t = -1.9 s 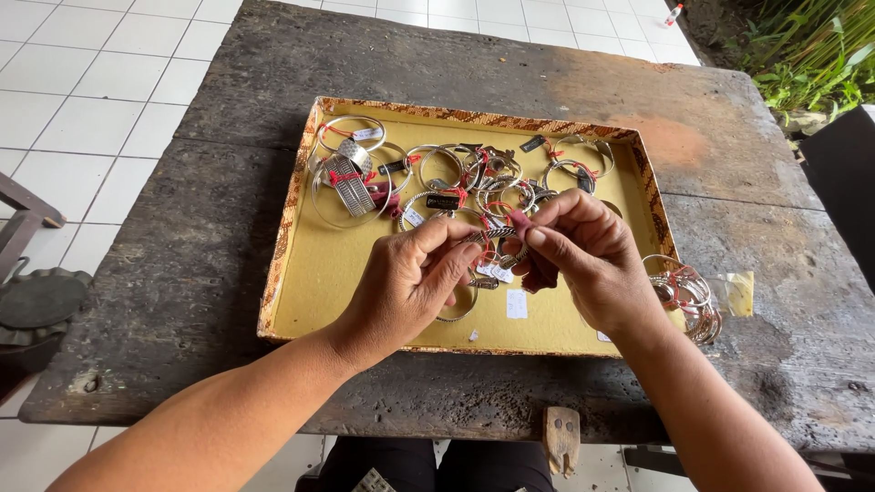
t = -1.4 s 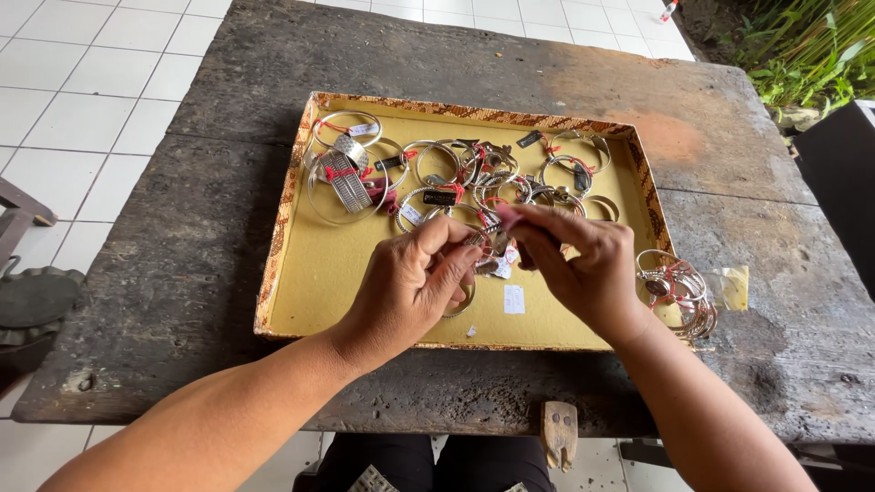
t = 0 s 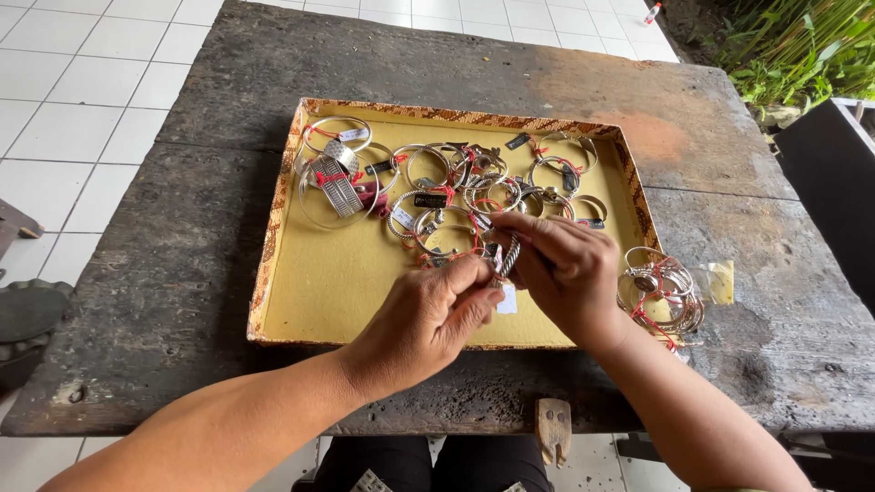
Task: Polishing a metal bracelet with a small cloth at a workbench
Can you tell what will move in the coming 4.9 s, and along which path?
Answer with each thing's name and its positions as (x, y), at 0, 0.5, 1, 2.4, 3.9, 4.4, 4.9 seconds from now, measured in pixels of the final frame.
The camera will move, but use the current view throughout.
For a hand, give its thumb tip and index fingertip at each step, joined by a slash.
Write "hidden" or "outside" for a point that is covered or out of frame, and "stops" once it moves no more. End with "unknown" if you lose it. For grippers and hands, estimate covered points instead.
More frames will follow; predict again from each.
twisted silver cuff bracelet: (503, 260) (489, 268) (510, 260) (485, 251) (483, 254) (480, 230) (499, 243)
small maroon polishing cloth: (511, 241) (506, 246) (505, 247) (506, 231) (508, 241) (561, 192) (519, 229)
left hand: (497, 287)/(495, 298) (485, 283)/(483, 293) (494, 293)/(489, 298) (461, 254)/(478, 281) (454, 237)/(476, 232) (452, 236)/(475, 226) (477, 263)/(491, 259)
right hand: (511, 232)/(495, 218) (502, 243)/(482, 235) (493, 245)/(486, 227) (488, 241)/(481, 213) (509, 235)/(487, 258) (554, 180)/(536, 210) (504, 234)/(500, 229)

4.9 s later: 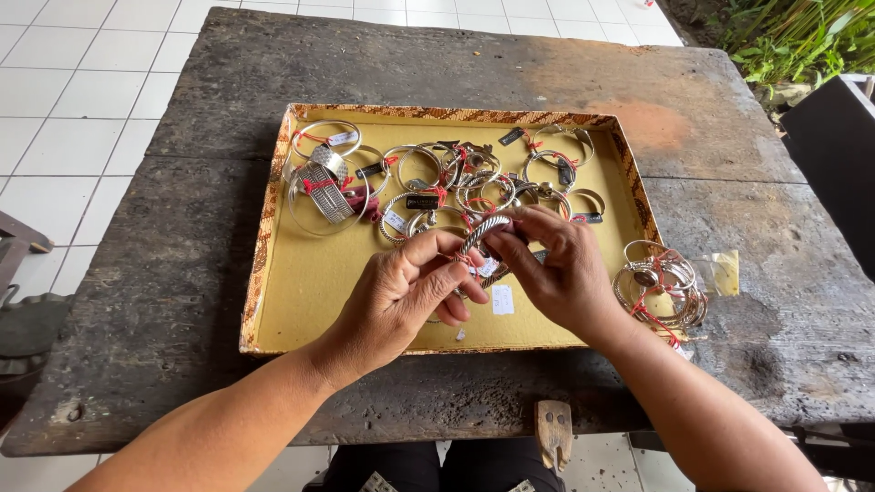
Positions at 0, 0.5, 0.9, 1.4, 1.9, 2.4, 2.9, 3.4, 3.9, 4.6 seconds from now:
twisted silver cuff bracelet: (485, 246) (485, 250) (486, 277) (492, 263) (476, 294) (477, 258) (468, 252) (458, 270) (476, 254) (463, 240)
small maroon polishing cloth: (507, 230) (512, 235) (492, 236) (522, 270) (501, 305) (508, 244) (492, 233) (469, 217) (491, 233) (506, 213)
left hand: (463, 267)/(479, 262) (465, 268)/(481, 279) (484, 290)/(482, 301) (473, 280)/(480, 280) (478, 298)/(480, 303) (450, 248)/(469, 269) (456, 254)/(466, 256) (458, 267)/(468, 280) (469, 276)/(478, 282) (436, 243)/(460, 254)
right hand: (492, 235)/(488, 230) (494, 233)/(494, 216) (495, 245)/(476, 242) (515, 269)/(500, 280) (489, 302)/(489, 324) (506, 235)/(496, 258) (484, 246)/(482, 220) (482, 249)/(444, 216) (491, 236)/(478, 249) (513, 195)/(474, 223)

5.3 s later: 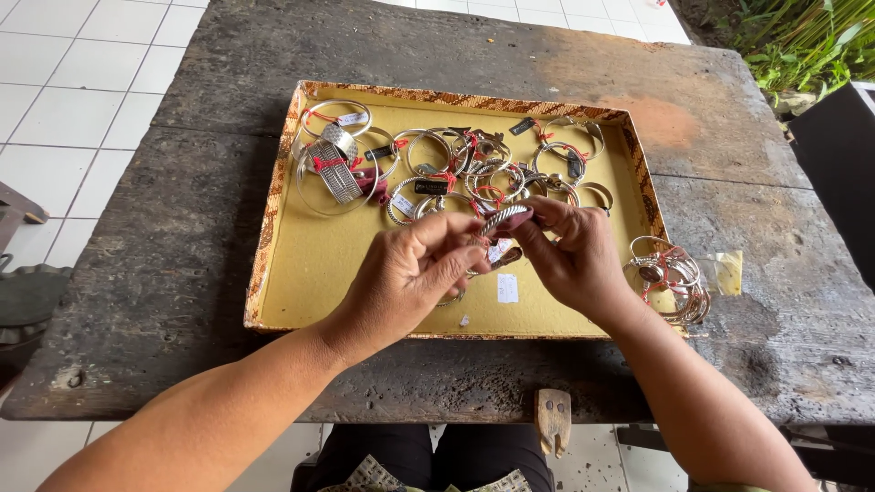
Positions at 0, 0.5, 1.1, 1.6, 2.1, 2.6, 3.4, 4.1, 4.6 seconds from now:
twisted silver cuff bracelet: (499, 234) (481, 234) (479, 215) (493, 219) (482, 217) (476, 217) (465, 259) (484, 251) (493, 253)
small maroon polishing cloth: (513, 224) (509, 226) (542, 192) (505, 220) (502, 224) (529, 186) (494, 245) (494, 221) (528, 187)
left hand: (476, 250)/(489, 237) (457, 222)/(471, 202) (454, 222)/(468, 221) (482, 250)/(485, 245) (476, 249)/(481, 251) (454, 223)/(470, 227) (473, 241)/(470, 229) (464, 233)/(462, 232) (470, 240)/(474, 243)
right hand: (506, 214)/(498, 226) (502, 224)/(491, 232) (527, 183)/(508, 198) (490, 222)/(478, 236) (493, 210)/(476, 241) (550, 177)/(508, 185) (484, 251)/(475, 260) (501, 229)/(469, 224) (525, 198)/(490, 225)

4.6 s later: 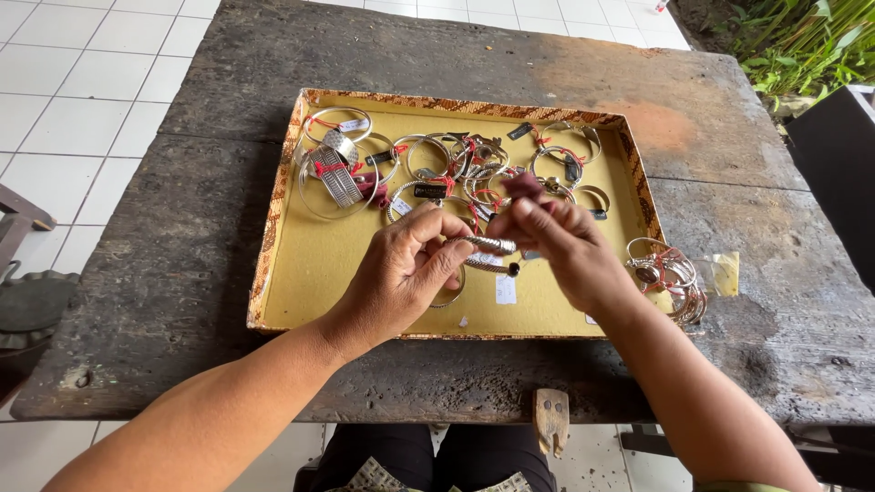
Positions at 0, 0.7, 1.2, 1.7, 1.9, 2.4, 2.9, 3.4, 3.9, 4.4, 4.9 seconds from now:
twisted silver cuff bracelet: (489, 254) (482, 251) (486, 260) (472, 252) (469, 261) (482, 277) (489, 289) (474, 284) (488, 274) (480, 260) (485, 266)
small maroon polishing cloth: (524, 190) (512, 203) (521, 189) (479, 233) (487, 246) (491, 252) (492, 252) (501, 264) (503, 268) (495, 267) (485, 279)
left hand: (467, 241)/(471, 245) (464, 239)/(468, 241) (463, 246)/(469, 253) (466, 237)/(466, 243) (473, 246)/(467, 256) (470, 250)/(466, 277) (479, 266)/(471, 286) (479, 281)/(469, 285) (482, 272)/(481, 282) (473, 263)/(481, 267) (469, 261)/(476, 266)
right hand: (520, 201)/(487, 227) (504, 220)/(476, 242) (518, 200)/(489, 223) (486, 244)/(467, 223) (480, 258)/(475, 246) (506, 228)/(488, 224) (487, 266)/(473, 252) (487, 283)/(477, 259) (490, 281)/(480, 274) (513, 240)/(487, 239) (494, 259)/(477, 245)

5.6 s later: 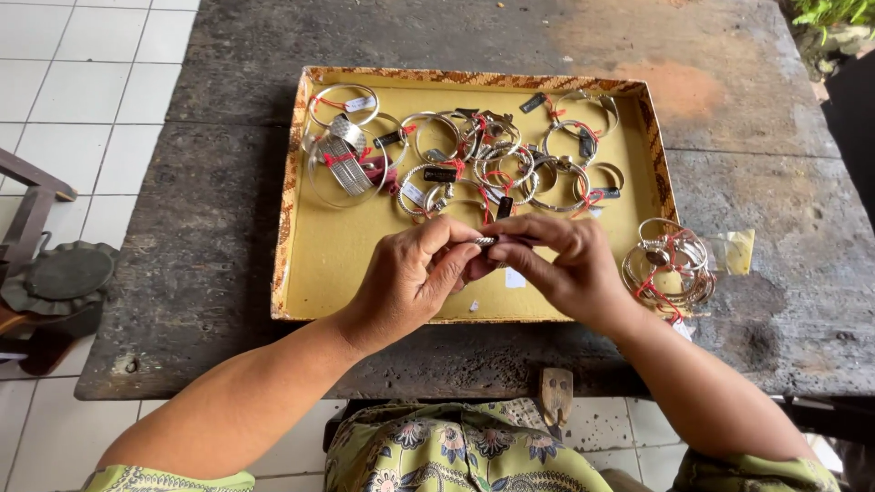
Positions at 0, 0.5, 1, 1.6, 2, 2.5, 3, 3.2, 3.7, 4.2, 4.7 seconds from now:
twisted silver cuff bracelet: (483, 246) (493, 247) (487, 250) (489, 246) (481, 249) (482, 255) (485, 252) (488, 259) (491, 257) (492, 249) (496, 273)
small maroon polishing cloth: (503, 243) (530, 207) (510, 242) (500, 228) (499, 244) (491, 243) (503, 250) (512, 246) (506, 232) (529, 223) (531, 244)
left hand: (469, 241)/(474, 244) (470, 247)/(476, 245) (468, 246)/(473, 248) (472, 242)/(477, 241) (475, 252)/(476, 249) (472, 246)/(475, 241) (479, 259)/(482, 247) (478, 262)/(481, 251) (477, 250)/(485, 241) (465, 235)/(479, 240) (468, 252)/(489, 262)
right hand: (491, 253)/(483, 228) (559, 184)/(534, 174) (494, 257)/(491, 234) (506, 241)/(494, 216) (499, 252)/(493, 248) (493, 257)/(486, 230) (492, 268)/(489, 243) (500, 262)/(491, 263) (508, 243)/(497, 251) (513, 244)/(508, 233) (520, 266)/(515, 279)

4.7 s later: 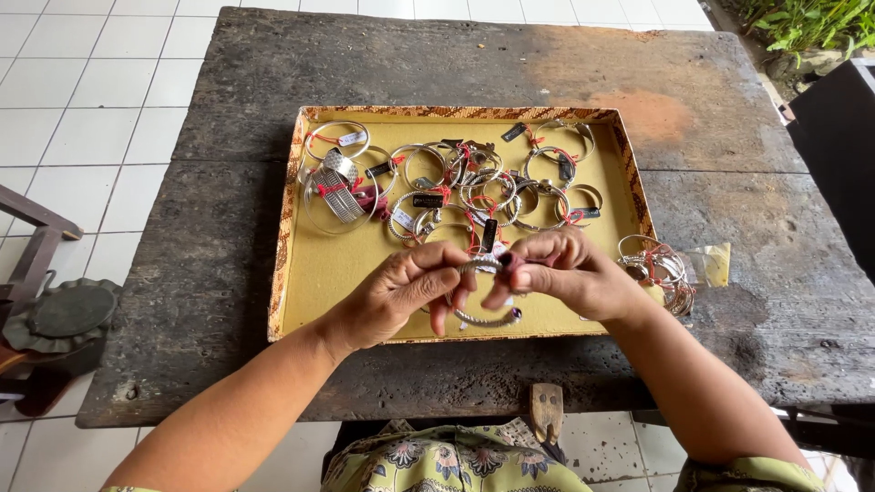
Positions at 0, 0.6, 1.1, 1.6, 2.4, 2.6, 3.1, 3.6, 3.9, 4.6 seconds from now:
twisted silver cuff bracelet: (481, 291) (484, 282) (479, 282) (482, 293) (470, 282) (475, 277) (481, 270) (477, 275) (476, 265) (469, 272)
small maroon polishing cloth: (511, 262) (506, 269) (521, 224) (499, 250) (487, 250) (495, 240) (499, 244) (500, 236) (498, 235) (513, 250)
left hand: (455, 272)/(475, 281) (473, 302)/(488, 313) (456, 269)/(474, 286) (464, 274)/(479, 289) (464, 269)/(470, 281) (461, 267)/(470, 278) (467, 274)/(474, 290) (455, 260)/(469, 278) (448, 255)/(466, 271) (446, 250)/(465, 259)
right hand: (501, 284)/(498, 296) (487, 268)/(483, 263) (527, 233)/(502, 232) (491, 252)/(484, 291) (483, 262)/(485, 265) (496, 248)/(478, 276) (491, 247)/(509, 266) (501, 241)/(468, 273) (506, 248)/(471, 236) (488, 263)/(478, 296)

